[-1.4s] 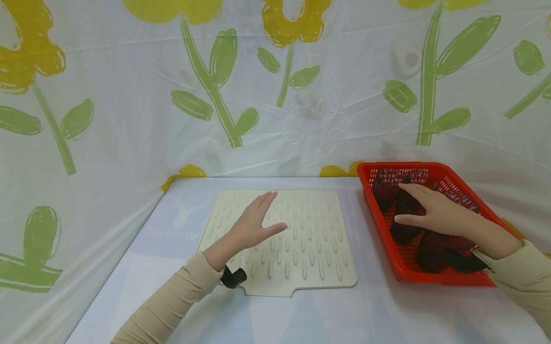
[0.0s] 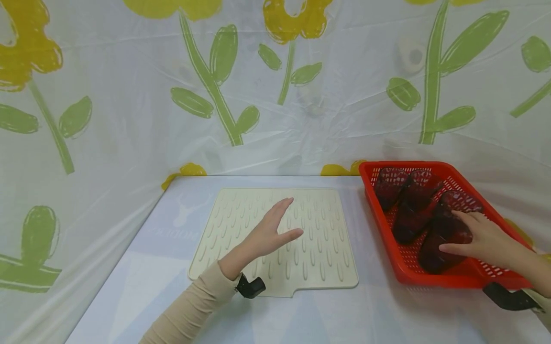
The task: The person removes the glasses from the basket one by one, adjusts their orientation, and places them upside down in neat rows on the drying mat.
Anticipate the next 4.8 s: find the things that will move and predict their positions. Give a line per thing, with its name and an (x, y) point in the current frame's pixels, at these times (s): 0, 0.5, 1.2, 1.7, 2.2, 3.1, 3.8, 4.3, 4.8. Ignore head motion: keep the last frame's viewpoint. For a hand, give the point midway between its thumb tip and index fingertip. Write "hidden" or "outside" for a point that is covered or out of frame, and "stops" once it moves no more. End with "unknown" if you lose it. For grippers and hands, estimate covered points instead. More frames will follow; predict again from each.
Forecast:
translucent blue-gray glass: (443, 242) (443, 242) (445, 238) (448, 218) (426, 191) (371, 176) (333, 181) (317, 184) (305, 184)
right hand: (449, 232) (446, 234) (448, 227) (451, 202) (441, 171) (391, 155) (352, 159) (335, 162) (323, 164)

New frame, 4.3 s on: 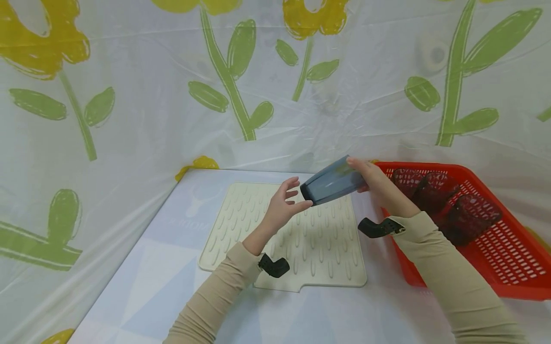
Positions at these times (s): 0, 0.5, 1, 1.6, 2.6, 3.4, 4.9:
translucent blue-gray glass: (332, 182) (321, 181) (312, 178) (305, 179) (296, 183) (296, 192) (274, 186)
left hand: (302, 190) (296, 189) (288, 181) (280, 178) (270, 168) (281, 168) (271, 167)
right hand: (349, 161) (337, 162) (330, 162) (325, 162) (312, 187) (313, 204) (360, 213)

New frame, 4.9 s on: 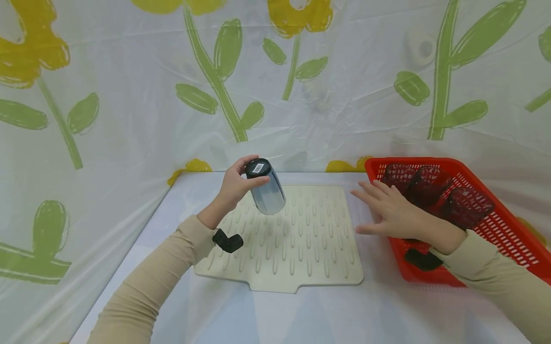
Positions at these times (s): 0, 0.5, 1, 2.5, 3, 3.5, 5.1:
translucent blue-gray glass: (265, 187) (258, 184) (250, 182) (238, 184) stops
left hand: (261, 168) (253, 167) (245, 165) (232, 168) (231, 167) (229, 167) (223, 175)
right hand: (352, 212) (367, 210) (389, 212) (446, 210) (460, 198) (458, 194) unknown

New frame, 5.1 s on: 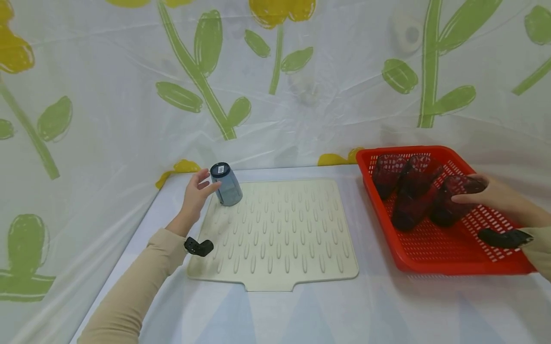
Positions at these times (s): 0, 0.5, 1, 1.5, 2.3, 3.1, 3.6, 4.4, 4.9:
translucent blue-gray glass: hidden (464, 196) (474, 184) (479, 170) (456, 146) (394, 151) (361, 158) (331, 166) (317, 168)
left hand: (211, 175) (214, 176) (217, 176) (219, 175) (232, 174) (251, 170) (262, 169) (276, 171) (285, 172)

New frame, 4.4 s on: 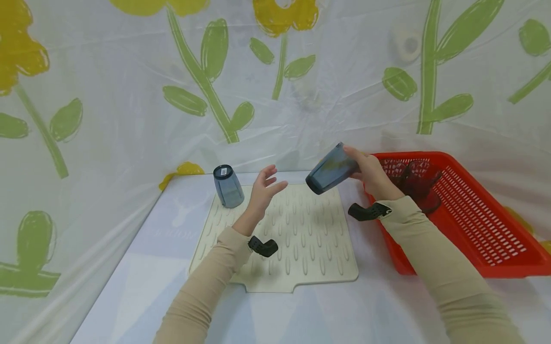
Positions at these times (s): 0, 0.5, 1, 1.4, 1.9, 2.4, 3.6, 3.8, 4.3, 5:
translucent blue-gray glass: (332, 169) (318, 171) (312, 170) (306, 171) (302, 171) (299, 171) (298, 183) (297, 184) (292, 182) (285, 183)
left hand: (279, 173) (287, 175) (292, 178) (290, 177) (285, 175) (275, 168) (284, 163) (288, 163) (285, 164) (282, 168)
right hand: (344, 151) (335, 153) (327, 154) (322, 156) (318, 157) (315, 164) (308, 200) (307, 199) (325, 194) (359, 188)

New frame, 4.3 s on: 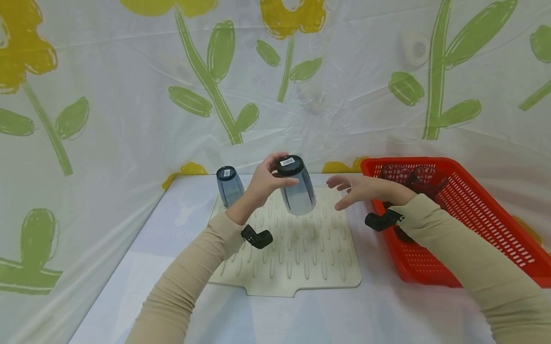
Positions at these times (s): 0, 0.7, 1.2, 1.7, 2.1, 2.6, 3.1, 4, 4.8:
translucent blue-gray glass: (296, 185) (290, 186) (285, 186) (279, 188) stops
translucent blue-gray glass: (422, 203) (422, 203) (422, 203) (422, 203) (422, 203) (422, 203) (421, 216) (427, 207) (405, 179)
left hand: (290, 168) (286, 170) (282, 171) (277, 174) (274, 175) (275, 175) (276, 174) (267, 180) (279, 179)
right hand: (329, 198) (364, 193) (393, 199) (413, 202) (419, 204) (421, 202) (415, 203) (422, 190) (401, 153)

